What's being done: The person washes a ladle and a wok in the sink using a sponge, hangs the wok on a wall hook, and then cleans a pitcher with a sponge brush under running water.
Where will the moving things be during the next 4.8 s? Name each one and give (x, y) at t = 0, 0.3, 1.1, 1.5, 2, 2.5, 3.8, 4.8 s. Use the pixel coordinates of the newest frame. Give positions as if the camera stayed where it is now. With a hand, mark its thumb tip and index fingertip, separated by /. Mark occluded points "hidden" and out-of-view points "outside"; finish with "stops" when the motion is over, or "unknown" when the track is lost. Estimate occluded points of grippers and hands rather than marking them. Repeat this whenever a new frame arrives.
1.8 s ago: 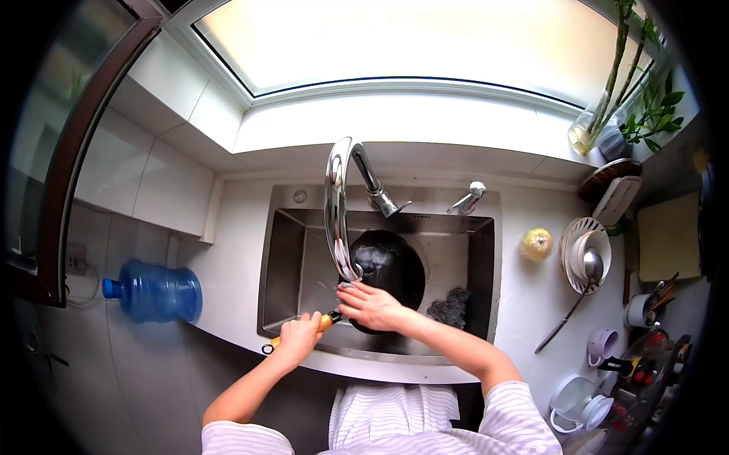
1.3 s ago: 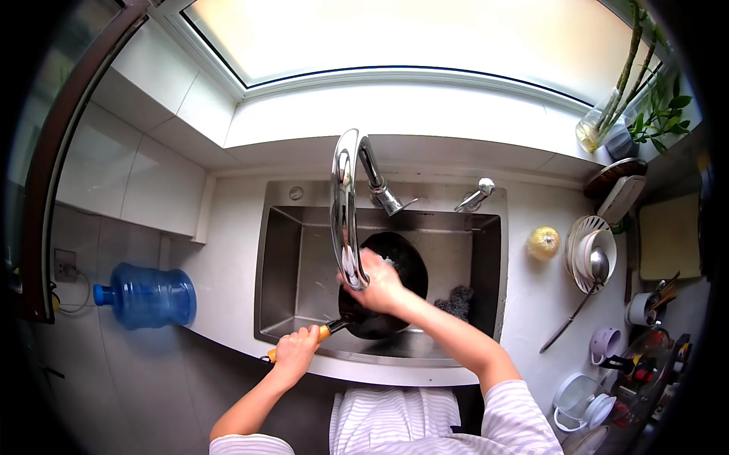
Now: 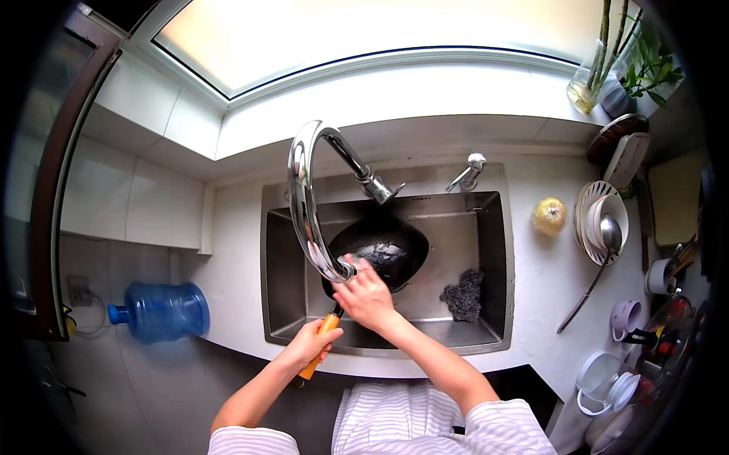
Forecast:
black wok with orange handle: (377, 255) (363, 254) (361, 250) (370, 252) (383, 248) (384, 261) (407, 282) (429, 333)
grey sponge cloth: (351, 262) (386, 222) (366, 231) (370, 231) (438, 256) (443, 230) (476, 207) (476, 207)
left hand: (342, 330)/(332, 335) (341, 327)/(333, 333) (343, 329)/(334, 335) (361, 332)/(351, 330) (369, 324)/(360, 320) (357, 334)/(353, 324) (373, 361)/(366, 353) (425, 352)/(425, 391)
right hand: (339, 296)/(338, 280) (382, 241)/(383, 226) (375, 249)/(370, 237) (379, 250)/(374, 236) (441, 239)/(437, 228) (453, 242)/(444, 217) (458, 258)/(457, 252) (399, 364)/(409, 346)

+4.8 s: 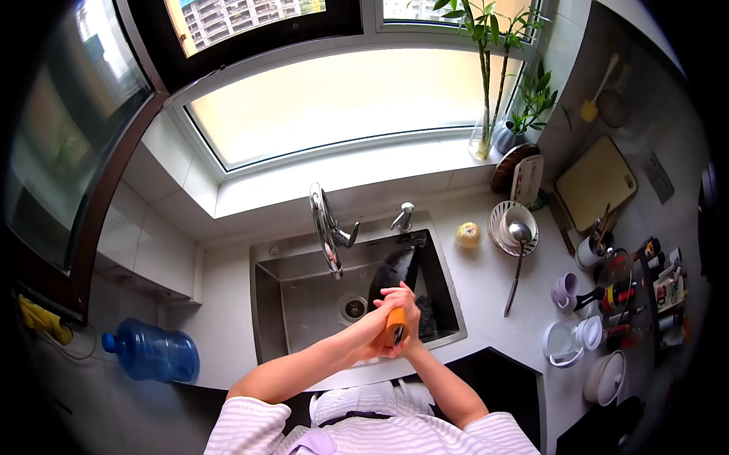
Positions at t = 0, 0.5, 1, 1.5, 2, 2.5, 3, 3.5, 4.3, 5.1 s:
black wok with orange handle: (395, 284) (420, 302) (425, 320) (420, 328) outside hidden hidden hidden hidden hidden
left hand: (396, 293)/(405, 324) (343, 314)/(341, 331) (307, 316)/(309, 329) (307, 309)/(310, 318) (480, 409)/(479, 410) unknown
right hand: (383, 312)/(386, 303) (487, 286)/(479, 306) (515, 357)/(496, 369) (509, 360)/(492, 374) outside unknown

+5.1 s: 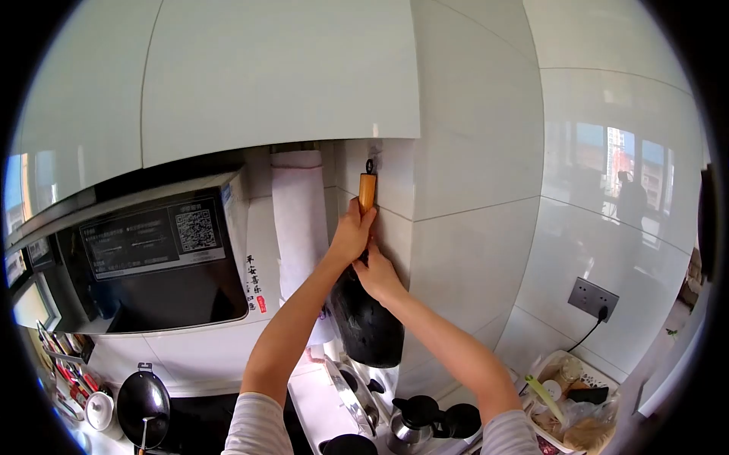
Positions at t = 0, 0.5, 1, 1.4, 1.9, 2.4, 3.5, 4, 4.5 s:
grey kettle with black lid: (347, 447) (347, 447) (347, 447) outside outside hidden hidden hidden hidden
left hand: (372, 209)/(363, 208) (373, 241)/(356, 218) (315, 436)/(313, 429) outside unknown
right hand: (354, 260)/(368, 235) (357, 306)/(362, 278) outside/(398, 448) outside outside unknown

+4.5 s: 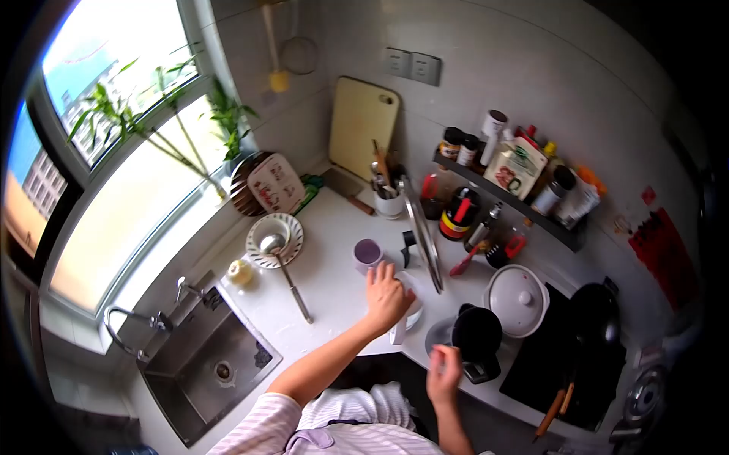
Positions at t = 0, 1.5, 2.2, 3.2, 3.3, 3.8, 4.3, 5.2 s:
clear pitcher with white handle: (401, 312) (240, 261) (221, 282) (211, 371) (217, 375) (240, 374) stops
white pitcher lid: (398, 287) hidden hidden (261, 300) stops
yellow sponge brush with white handle: (276, 64) (276, 64) (281, 72) (181, 368) (193, 372) (221, 372) (222, 369) (214, 372)
left hand: (411, 290)/(395, 286) (209, 269)/(214, 264) (187, 274)/(190, 283) (193, 381)/(198, 383) (200, 383)/(203, 384) (219, 385)/(222, 383) (225, 387)/(205, 376) (227, 387)/(205, 377)
right hand: (434, 356)/(439, 350) (212, 277)/(215, 274) (270, 42)/(277, 38) (175, 358)/(174, 349) (192, 361)/(194, 356) (226, 371)/(224, 368) (218, 375)/(220, 372) (208, 373)/(210, 372)

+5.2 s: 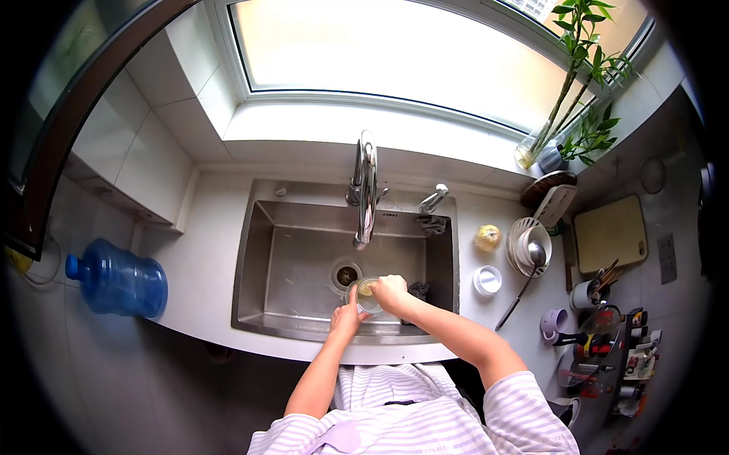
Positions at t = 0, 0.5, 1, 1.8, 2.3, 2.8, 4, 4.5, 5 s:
yellow sponge brush with white handle: (368, 289) (363, 297) (380, 305) (399, 277) (391, 280) (390, 294) (388, 290) (391, 295) (386, 280)
left hand: (368, 315)/(352, 284) (370, 316)/(353, 286) (380, 318)/(365, 325) (390, 318)/(378, 317) stops
right hand: (379, 296)/(380, 295) (372, 297)/(374, 296) (386, 304)/(388, 304) (419, 309)/(410, 296) (411, 304)/(403, 301) (405, 309)/(401, 306) (405, 305)/(403, 301) (407, 307)/(403, 305) (409, 303)/(402, 298)

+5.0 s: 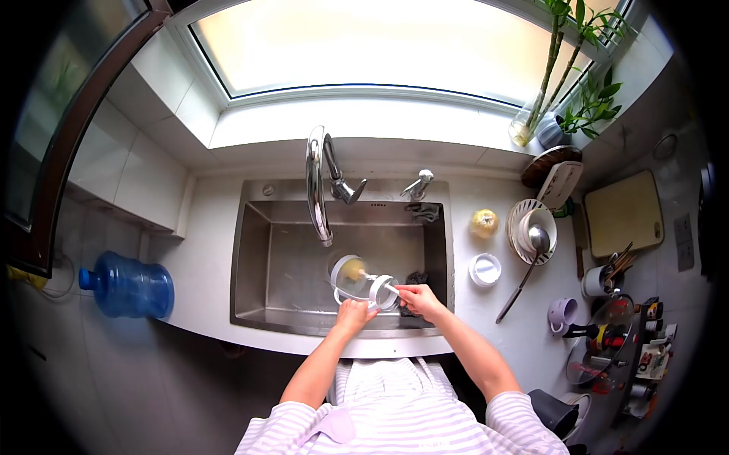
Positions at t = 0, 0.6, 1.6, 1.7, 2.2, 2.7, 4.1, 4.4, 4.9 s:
yellow sponge brush with white handle: (364, 274) (353, 288) (360, 291) (357, 279) (369, 279) (381, 277) (362, 293) stops
left hand: (379, 311)/(367, 309) (376, 310)/(363, 311) (377, 315)/(366, 312) (377, 315)/(366, 311) (374, 317)/(365, 314) (375, 313)/(366, 311) (372, 314)/(364, 311) (370, 312)/(363, 309) (357, 311)/(352, 310)
right hand: (398, 295)/(392, 291) (391, 301)/(387, 299) (393, 309)/(386, 301) (394, 301)/(389, 295) (399, 299)/(397, 294) (426, 303)/(415, 290) (393, 315)/(387, 307) (389, 306)/(386, 299) (410, 309)/(400, 304)

